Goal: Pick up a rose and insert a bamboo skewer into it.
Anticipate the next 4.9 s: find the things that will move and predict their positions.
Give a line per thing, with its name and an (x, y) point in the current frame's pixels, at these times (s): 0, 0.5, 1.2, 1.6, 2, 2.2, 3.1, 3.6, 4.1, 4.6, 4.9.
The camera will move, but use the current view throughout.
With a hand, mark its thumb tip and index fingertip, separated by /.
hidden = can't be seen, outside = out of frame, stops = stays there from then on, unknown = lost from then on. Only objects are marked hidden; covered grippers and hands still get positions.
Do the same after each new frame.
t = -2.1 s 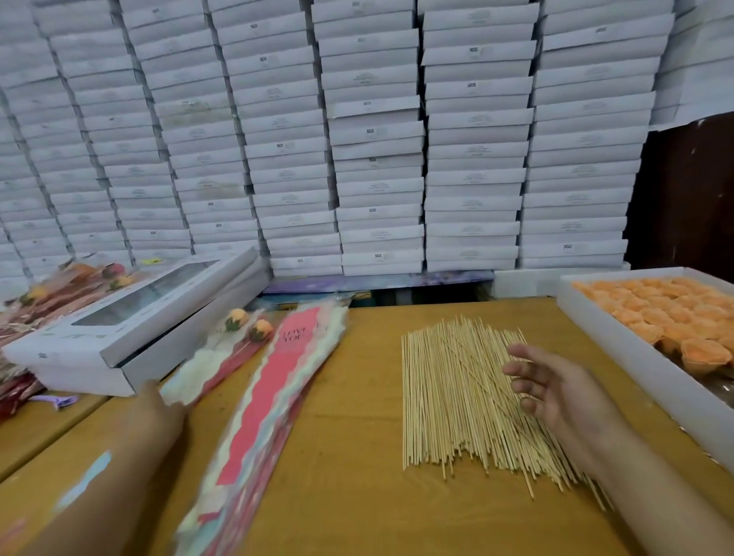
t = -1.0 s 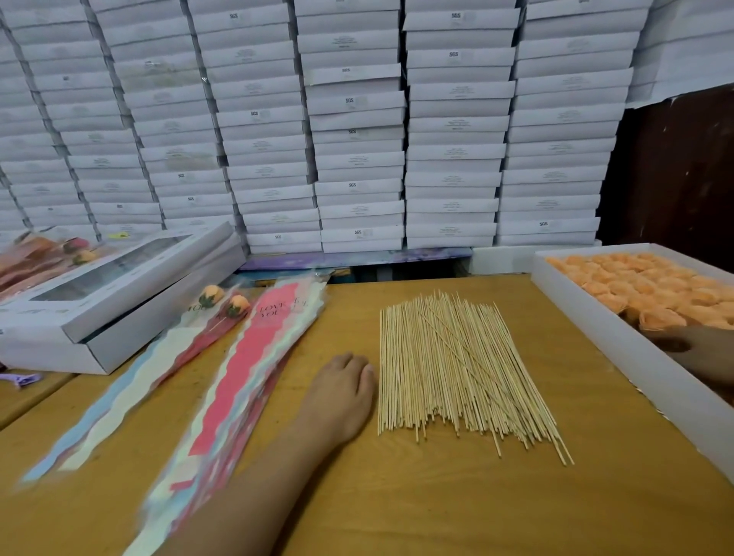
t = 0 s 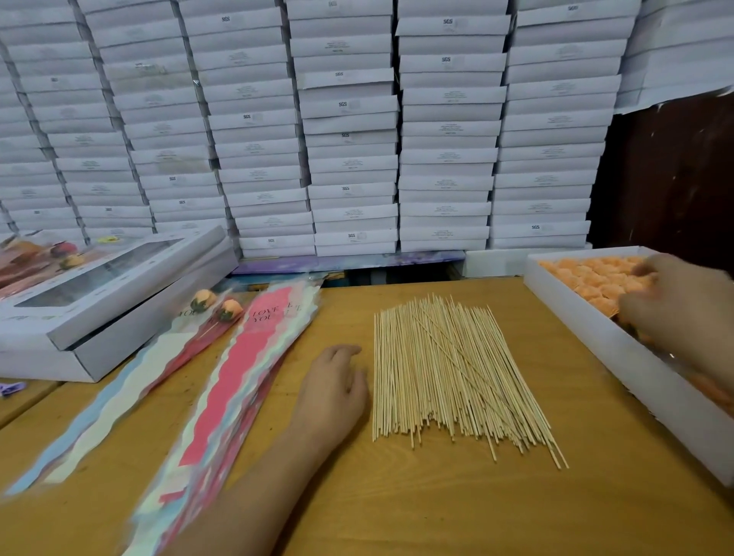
orange rose head: hidden (412, 389) (354, 350) (339, 342) (306, 336) (305, 335) (306, 339) (305, 341) (310, 342) (309, 333) (309, 326)
bamboo skewer: hidden hidden (515, 359) (484, 351) (453, 376) (454, 380) (452, 381) (448, 386) (447, 388) (439, 402) (445, 408)

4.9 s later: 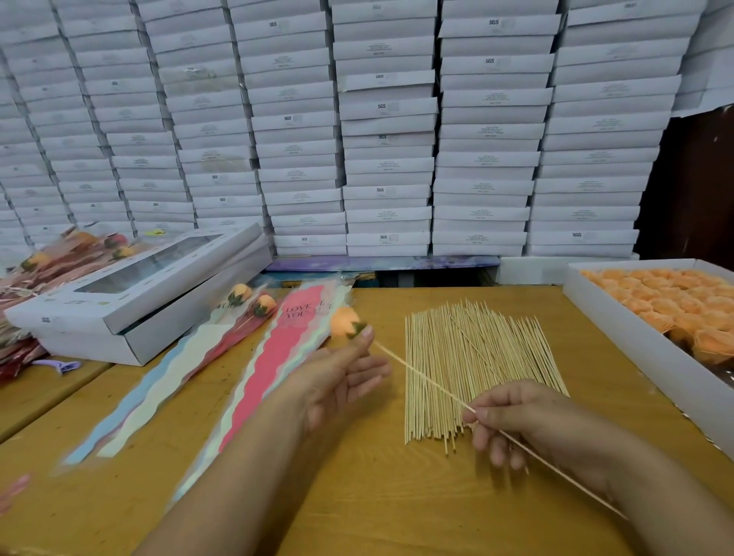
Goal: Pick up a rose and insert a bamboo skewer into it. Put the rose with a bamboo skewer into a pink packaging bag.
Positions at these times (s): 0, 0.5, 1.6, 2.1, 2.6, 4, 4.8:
orange rose head: (346, 324) (630, 286) (497, 271) (460, 292) (482, 259) (489, 254) (597, 90)
bamboo skewer: (482, 416) (518, 365) (503, 397) (496, 414) (505, 397) (501, 400) (537, 243)
pink packaging bag: (266, 367) (275, 357) (353, 417) (473, 483) (482, 510) (432, 519) (424, 530)
left hand: (374, 330)/(375, 349) (287, 369)/(281, 382) (346, 382)/(359, 387) unknown
right hand: (471, 416)/(461, 421) (510, 364)/(505, 355) (493, 383)/(474, 370) (481, 403)/(464, 397) (489, 385)/(473, 376) (488, 390)/(470, 381) (531, 239)/(526, 234)

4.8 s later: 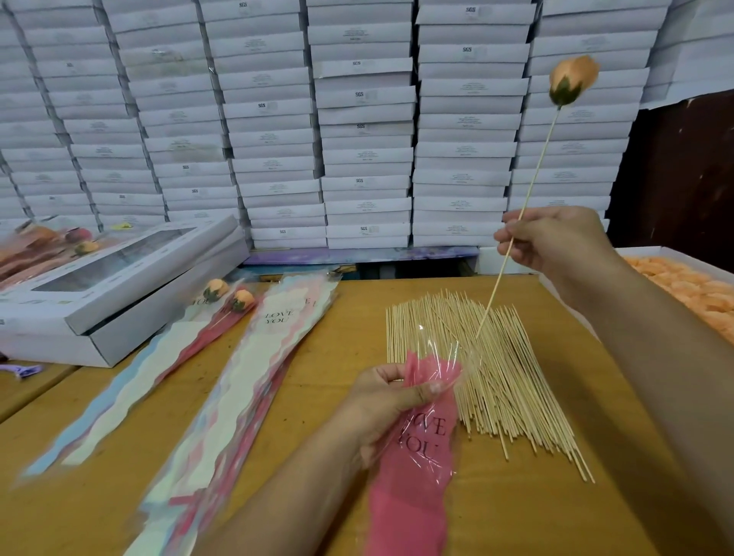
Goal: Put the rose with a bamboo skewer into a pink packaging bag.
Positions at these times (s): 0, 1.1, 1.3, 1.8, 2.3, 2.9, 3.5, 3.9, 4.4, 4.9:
orange rose head: (572, 78) (458, 179) (483, 187) (474, 201) (460, 220) (461, 270) (441, 299) (454, 301) (461, 309) (442, 354)
bamboo skewer: (515, 233) (456, 324) (455, 326) (458, 338) (442, 363) (437, 414) (448, 436) (444, 436) (446, 446) (429, 480)
pink packaging bag: (407, 522) (423, 519) (421, 521) (432, 524) (426, 525) (427, 523) (436, 529) (423, 526) (425, 530) (426, 520)
left hand: (447, 397)/(433, 381) (450, 396)/(443, 375) (438, 382)/(432, 380) (457, 406)/(453, 394) (447, 389)/(447, 381) (452, 390)/(448, 380) (454, 395)/(433, 381) (457, 397)/(446, 390) (459, 405)/(443, 393) (449, 389)/(449, 386)
right hand: (509, 228)/(504, 223) (441, 318)/(440, 312) (442, 313)/(444, 312) (457, 289)/(451, 290) (436, 322)/(431, 326) (441, 323)/(437, 330) (429, 333)/(428, 344) (441, 328)/(440, 341) (465, 288)/(456, 282) (447, 336)/(437, 338)

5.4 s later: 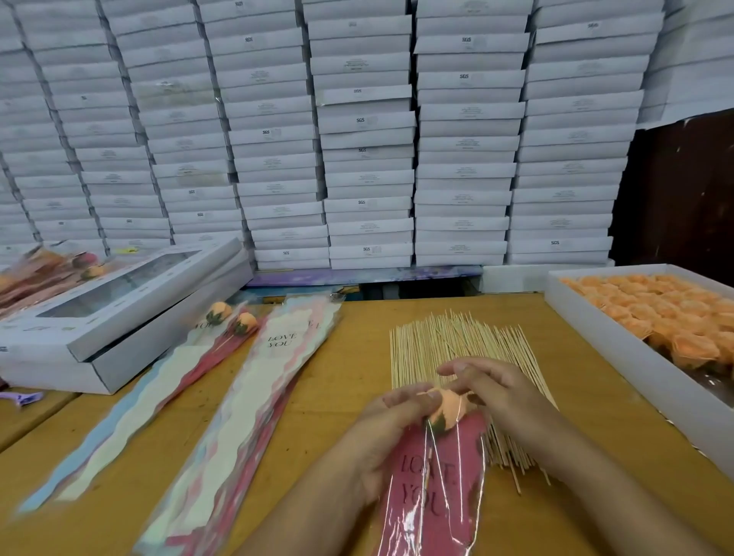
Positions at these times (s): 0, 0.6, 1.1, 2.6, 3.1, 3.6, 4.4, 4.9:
orange rose head: (446, 409) (430, 450) (431, 450) (484, 308) (491, 288) (460, 259) (221, 299) (235, 303)
bamboo skewer: (421, 527) (403, 540) (412, 541) (474, 348) (483, 323) (453, 286) (283, 312) (217, 323)
pink packaging bag: (424, 543) (407, 544) (410, 545) (451, 440) (460, 413) (429, 371) (159, 382) (170, 375)
left hand: (447, 401)/(442, 391) (429, 390)/(442, 387) (423, 380)/(432, 371) (468, 417)/(475, 423) (469, 429)/(476, 426) (434, 417)/(440, 408) (151, 407)/(136, 381) (173, 393)/(160, 383)
right hand: (452, 362)/(433, 368) (435, 386)/(415, 375) (439, 380)/(427, 348) (460, 375)/(455, 375) (462, 375)/(456, 368) (514, 336)/(487, 344) (505, 345)/(487, 342) (504, 344)/(486, 343)

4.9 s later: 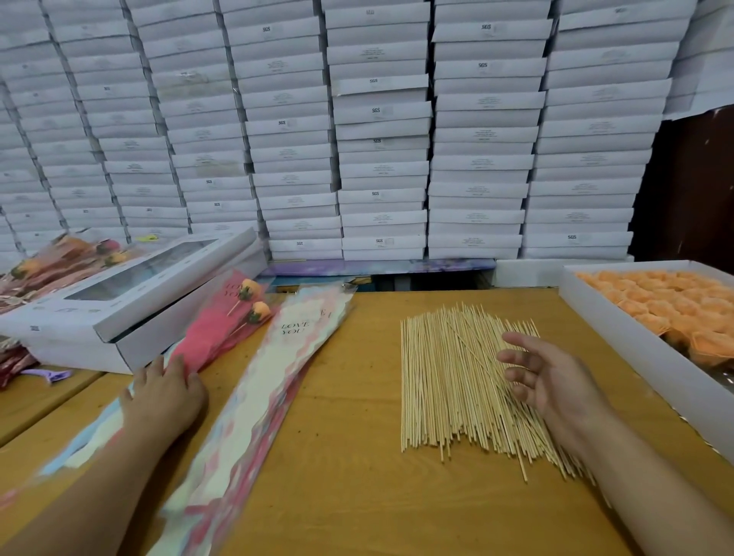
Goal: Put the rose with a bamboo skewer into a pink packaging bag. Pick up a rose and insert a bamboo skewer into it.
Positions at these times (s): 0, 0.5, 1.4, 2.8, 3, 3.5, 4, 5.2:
orange rose head: hidden hidden hidden hidden (554, 335) (469, 380) (407, 337) (337, 325)
left hand: (191, 375)/(179, 365) (409, 347)/(395, 324) unknown

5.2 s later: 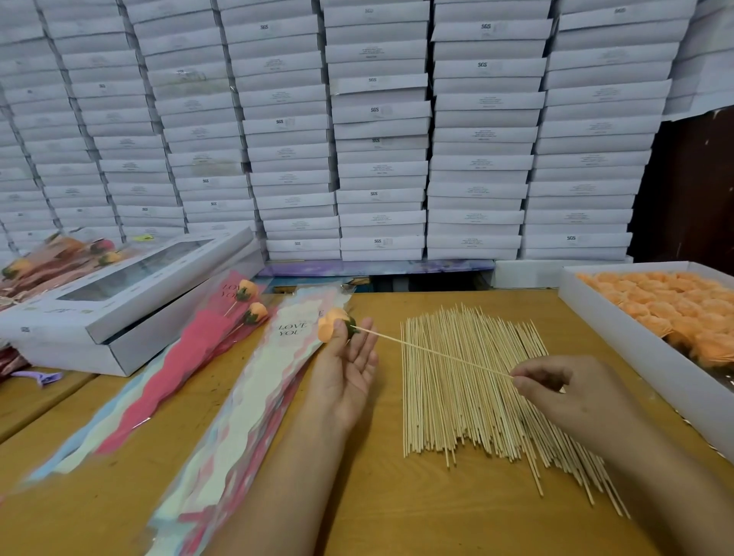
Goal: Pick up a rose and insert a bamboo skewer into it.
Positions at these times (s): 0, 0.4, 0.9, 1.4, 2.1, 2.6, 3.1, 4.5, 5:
bamboo skewer: (493, 370) (493, 372) (494, 374) (494, 374) (495, 374) (495, 375) (495, 380) (496, 388) (493, 395)
left hand: (347, 322)/(363, 322) (346, 322)/(360, 320) (344, 324)/(357, 321) (344, 325)/(357, 323) (344, 326)/(357, 324) (345, 325)/(359, 324) (346, 328)/(358, 325) (354, 336)/(360, 334) (352, 329)/(360, 329)
right hand: (512, 380)/(504, 376) (517, 383)/(508, 382) (516, 384)/(510, 386) (515, 383)/(507, 381) (515, 382)/(509, 383) (515, 383)/(507, 376) (509, 389)/(509, 392) (504, 388)/(506, 408) (496, 394)/(502, 421)

